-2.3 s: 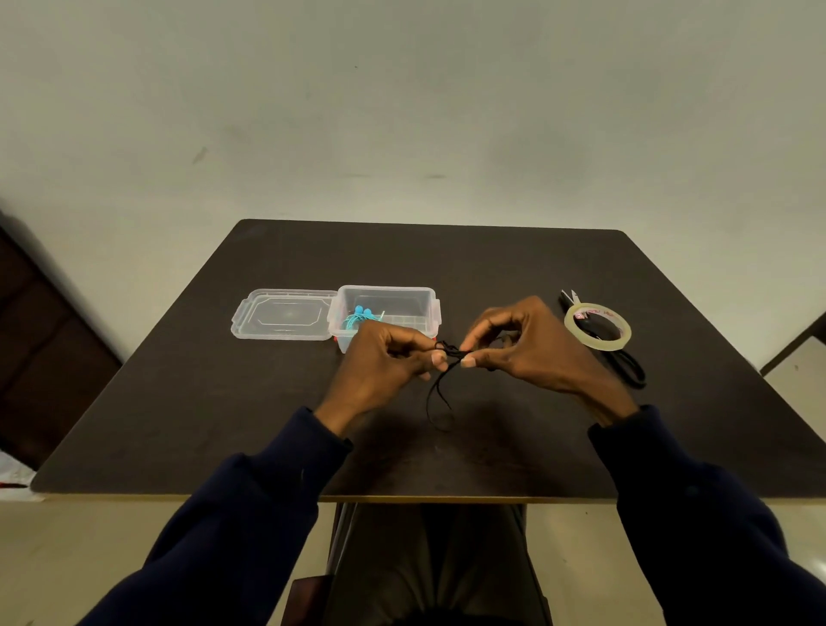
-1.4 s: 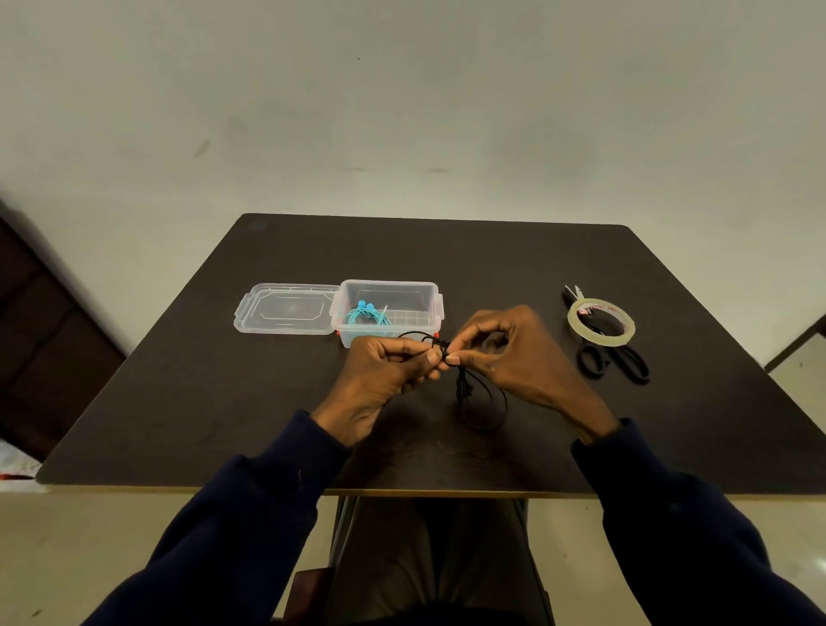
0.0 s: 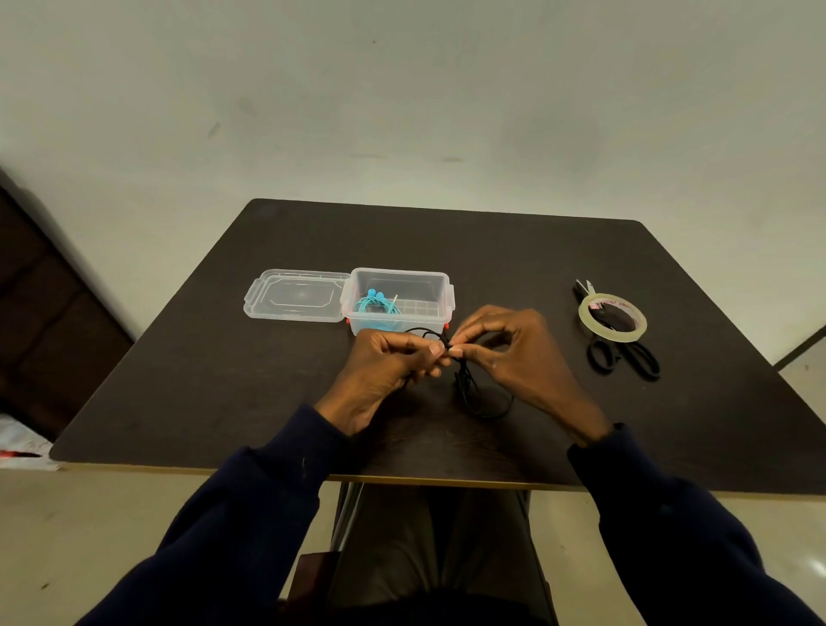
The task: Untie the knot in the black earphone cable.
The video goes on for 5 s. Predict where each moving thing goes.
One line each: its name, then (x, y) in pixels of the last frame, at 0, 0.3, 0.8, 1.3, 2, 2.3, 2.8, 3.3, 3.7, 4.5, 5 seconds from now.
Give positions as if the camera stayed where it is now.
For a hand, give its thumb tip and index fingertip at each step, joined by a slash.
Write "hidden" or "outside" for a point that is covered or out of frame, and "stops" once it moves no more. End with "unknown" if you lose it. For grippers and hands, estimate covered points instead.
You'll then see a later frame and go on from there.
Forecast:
black wired earphones: (460, 361) (459, 359) (468, 363) (479, 352) (459, 358) (462, 357) (458, 358) (450, 356) (448, 351) (453, 354) (454, 347)
left hand: (439, 350)/(444, 350) (436, 345)/(442, 344) (422, 338)/(431, 343) (325, 324)/(337, 330) (440, 350)/(439, 342) (413, 332)/(408, 328) (442, 350)/(444, 332) (431, 345)/(433, 342) (430, 341)/(430, 339) (435, 352)/(443, 345) (450, 347)/(449, 339)
right hand: (455, 350)/(452, 341) (453, 346)/(450, 343) (458, 347)/(454, 338) (503, 353)/(498, 346) (463, 348)/(466, 339) (469, 350)/(466, 333) (467, 339)/(461, 327) (468, 342)/(466, 329) (463, 346)/(459, 327) (460, 352)/(458, 331) (466, 347)/(463, 329)

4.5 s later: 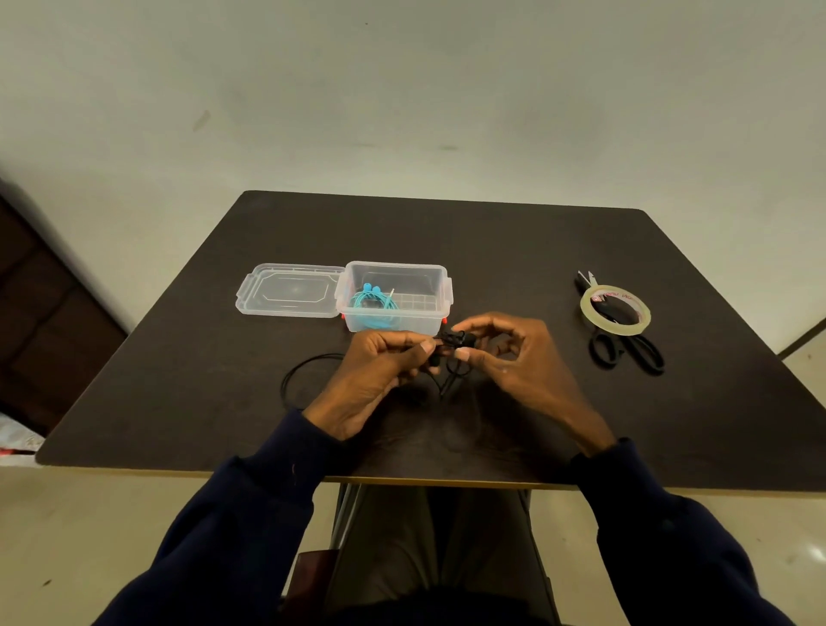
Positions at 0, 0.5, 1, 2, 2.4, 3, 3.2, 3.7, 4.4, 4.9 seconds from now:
left hand: (432, 350)/(440, 342) (447, 345)/(446, 336) (444, 340)/(443, 326) (441, 334)/(444, 323) (437, 331)/(435, 332) (435, 338)/(435, 345) (440, 333)/(446, 344) (442, 348)/(438, 337) (437, 348)/(436, 331) (428, 343)/(434, 335)
right hand: (457, 350)/(456, 328) (464, 344)/(461, 326) (463, 335)/(457, 330) (460, 338)/(458, 335) (458, 344)/(458, 335) (448, 355)/(444, 337) (453, 353)/(446, 340) (457, 334)/(460, 338) (451, 347)/(452, 336) (507, 323)/(501, 312)

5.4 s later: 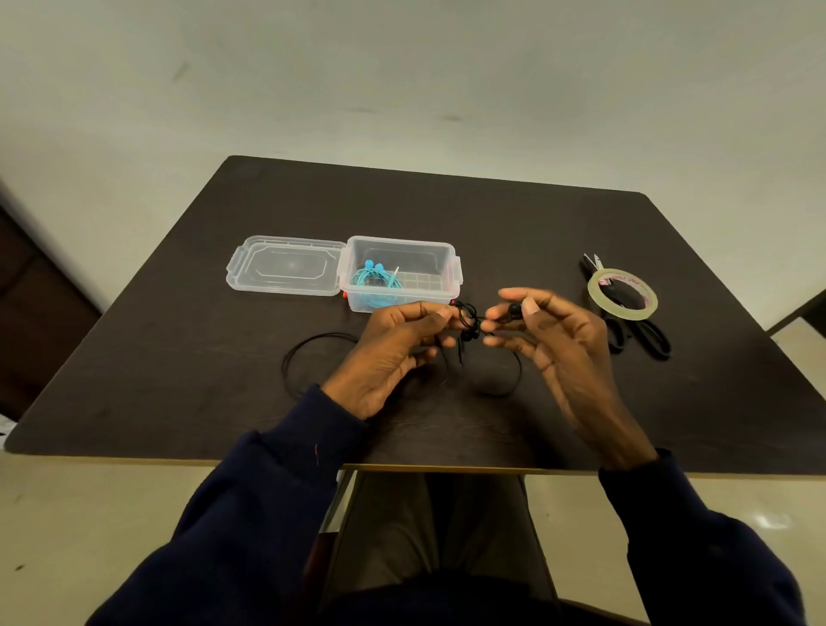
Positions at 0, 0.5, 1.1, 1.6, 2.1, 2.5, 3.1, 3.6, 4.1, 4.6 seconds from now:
black wired earphones: (467, 329) (465, 347) (483, 332) (474, 339) (465, 337) (466, 336) (453, 331) (451, 319) (455, 332) (455, 338)
left hand: (447, 314)/(457, 314) (451, 320)/(461, 327) (429, 304)/(432, 324) (457, 324)/(462, 325) (438, 304)/(454, 314) (433, 306)/(449, 312) (415, 295)/(431, 304) (388, 290)/(401, 299) (394, 311)/(404, 314) (421, 332)/(424, 337)
right hand: (530, 305)/(506, 298) (455, 344)/(451, 307) (502, 313)/(492, 311) (486, 325)/(479, 308) (478, 340)/(473, 328) (479, 342)/(468, 331) (499, 344)/(482, 331) (536, 335)/(523, 336) (527, 329)/(531, 342) (517, 326)/(516, 303)

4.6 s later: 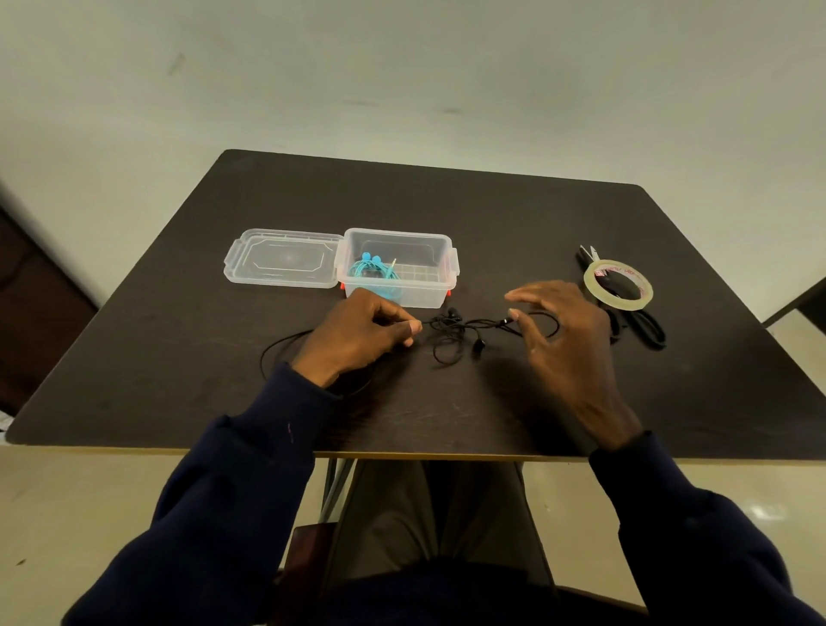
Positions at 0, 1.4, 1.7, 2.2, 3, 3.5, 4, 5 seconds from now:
black wired earphones: (452, 328) (473, 342) (473, 340) (476, 327) (477, 319) (469, 325) (490, 312) (485, 319)
left hand: (418, 323)/(421, 328) (476, 332)/(481, 316) (478, 333)/(484, 321) (470, 311)/(467, 292) (457, 282)/(445, 270) (466, 290)/(447, 280) (446, 285)/(441, 277) (477, 322)/(479, 311)
right hand: (513, 315)/(512, 293) (484, 329)/(486, 313) (488, 327)/(495, 310) (498, 314)/(505, 308) (515, 329)/(516, 316) (467, 313)/(473, 300) (521, 281)/(507, 287) (489, 299)/(488, 284)

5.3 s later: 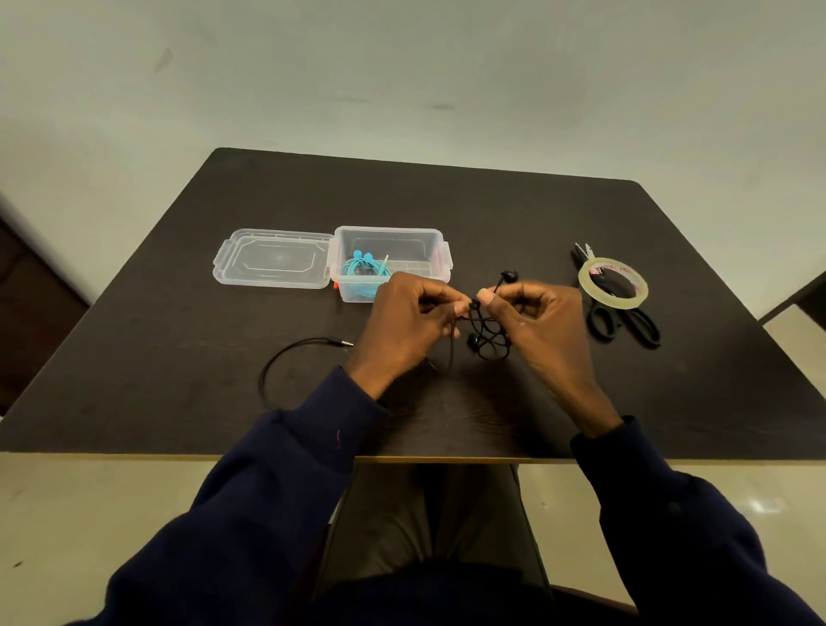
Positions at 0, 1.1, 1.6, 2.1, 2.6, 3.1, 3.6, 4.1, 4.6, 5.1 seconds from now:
black wired earphones: (479, 324) (475, 327) (465, 331) (458, 349) (457, 344) (457, 342) (459, 338) (461, 338) (466, 326) (459, 323)
left hand: (464, 305)/(467, 298) (456, 285)/(464, 291) (451, 289)/(452, 297) (468, 319)/(460, 305) (469, 319)/(458, 314) (465, 321)/(460, 317) (466, 324)/(460, 324) (469, 338)/(465, 329) (464, 317)/(469, 305) (466, 313)/(463, 298)
right hand: (484, 294)/(483, 292) (483, 298)/(495, 291) (465, 304)/(470, 308) (468, 318)/(462, 318) (477, 301)/(473, 306) (465, 306)/(468, 293) (472, 310)/(470, 312) (477, 302)/(475, 309) (488, 294)/(485, 299) (467, 294)/(470, 285)

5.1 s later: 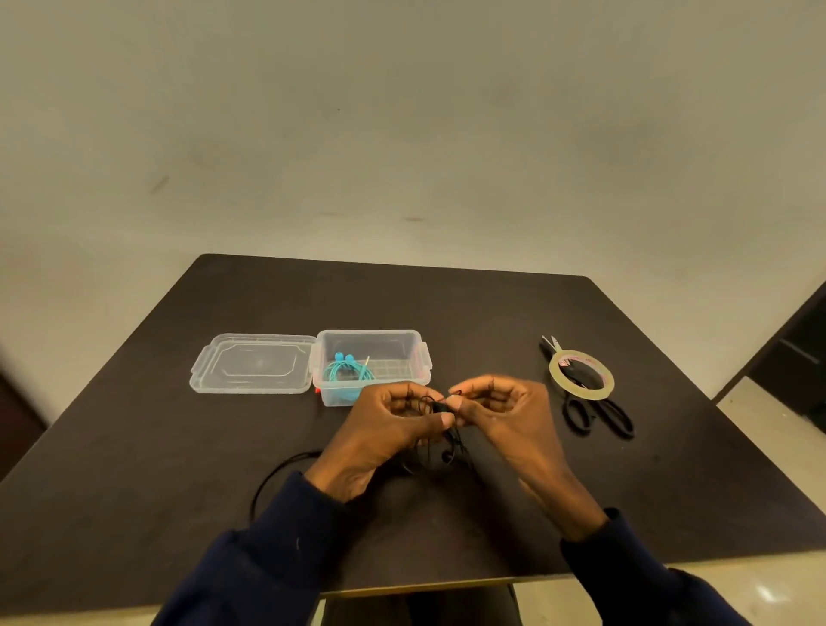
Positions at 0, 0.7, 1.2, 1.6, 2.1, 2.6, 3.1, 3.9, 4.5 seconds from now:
black wired earphones: (443, 430) (444, 435) (439, 430) (440, 430) (445, 425) (453, 427) (441, 426) (419, 423) (417, 419)
left hand: (449, 419)/(445, 403) (443, 421)/(437, 415) (432, 399)/(436, 387) (433, 411)/(428, 395) (429, 403)/(439, 403) (428, 400)/(425, 419) (429, 404)/(431, 403) (375, 432)/(365, 444) (392, 420)/(384, 387)
right hand: (449, 400)/(451, 391) (473, 384)/(471, 383) (445, 411)/(452, 390) (445, 409)/(446, 386) (458, 412)/(440, 398) (466, 406)/(449, 401) (422, 424)/(420, 394) (455, 402)/(446, 403) (449, 402)/(440, 395)

